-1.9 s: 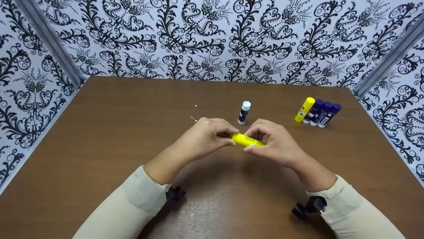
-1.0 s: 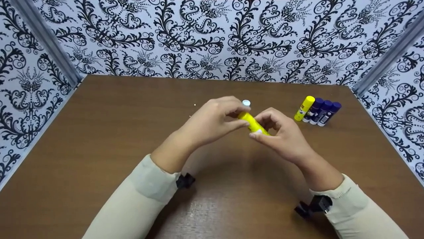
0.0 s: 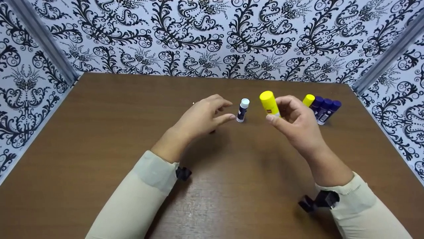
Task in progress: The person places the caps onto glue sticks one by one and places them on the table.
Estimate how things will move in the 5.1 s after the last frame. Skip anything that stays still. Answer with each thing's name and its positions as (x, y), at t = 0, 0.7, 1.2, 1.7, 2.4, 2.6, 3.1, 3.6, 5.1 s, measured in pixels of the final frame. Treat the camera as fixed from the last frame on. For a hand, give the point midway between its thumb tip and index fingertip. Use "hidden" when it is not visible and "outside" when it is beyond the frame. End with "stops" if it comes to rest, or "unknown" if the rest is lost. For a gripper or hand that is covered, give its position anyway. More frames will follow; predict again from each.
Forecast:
yellow glue stick: (271, 108) (304, 90) (325, 86) (348, 84) (360, 93) (357, 96) (348, 103) (341, 111) (337, 114)
left hand: (235, 113) (230, 116) (227, 118) (226, 121) (224, 123) (224, 124) (222, 127) (221, 128) (216, 131)
right hand: (270, 112) (303, 91) (325, 85) (346, 83) (360, 92) (357, 94) (348, 103) (340, 112) (336, 116)

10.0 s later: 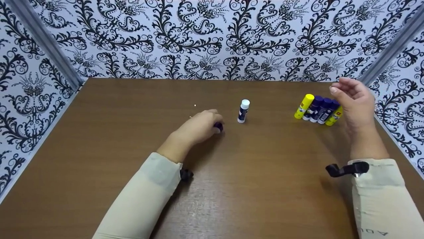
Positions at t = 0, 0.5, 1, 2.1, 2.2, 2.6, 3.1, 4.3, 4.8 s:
right hand: (335, 86) (316, 85) (302, 84) (272, 91) (269, 92) (265, 95) (258, 100) (246, 108) (243, 112)

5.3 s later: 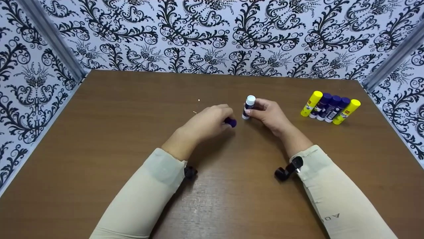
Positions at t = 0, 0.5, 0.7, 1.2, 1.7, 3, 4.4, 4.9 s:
purple and white glue stick: (248, 108) (249, 108) (249, 108) (251, 107) (251, 107) (256, 102) stops
purple glue stick cap: (231, 122) (231, 122) (231, 121) (232, 119) (232, 117) (235, 107) (237, 102) (237, 103)
left hand: (233, 126) (234, 125) (234, 125) (234, 123) (235, 120) (237, 111) (240, 108) (240, 108)
right hand: (246, 110) (247, 111) (247, 111) (249, 110) (250, 109) (254, 104) (258, 104) (257, 106)

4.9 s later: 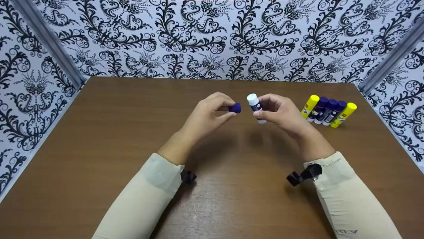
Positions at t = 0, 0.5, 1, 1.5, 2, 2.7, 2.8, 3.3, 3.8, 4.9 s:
purple and white glue stick: (256, 108) (253, 112) (251, 115) (250, 117) (251, 117) stops
purple glue stick cap: (235, 108) (235, 109) (235, 109) (236, 111) (236, 112) (237, 114) (237, 114) (237, 115) stops
left hand: (238, 112) (237, 113) (238, 114) (238, 115) (238, 116) (239, 117) (239, 117) (239, 118) stops
right hand: (255, 110) (251, 115) (249, 119) stops

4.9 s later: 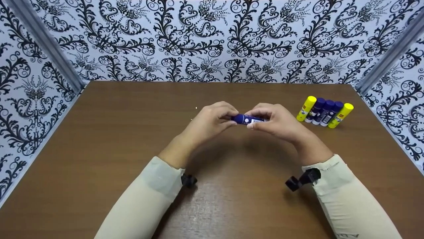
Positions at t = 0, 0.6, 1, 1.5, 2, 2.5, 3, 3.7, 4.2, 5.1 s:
purple and white glue stick: (251, 121) (252, 121) (252, 121) (253, 120) (255, 118) (275, 107) (303, 101) (342, 99) (359, 99) (355, 115)
purple glue stick cap: (238, 119) (238, 119) (239, 119) (241, 118) (244, 116) (268, 99) (301, 87) (348, 84) (367, 85) (363, 105)
left hand: (240, 122) (241, 122) (242, 122) (243, 121) (244, 117) (247, 117) (254, 119) (262, 122) (267, 123) (271, 127)
right hand: (247, 124) (247, 124) (248, 124) (249, 125) (252, 122) (272, 109) (301, 99) (342, 95) (361, 95) (355, 114)

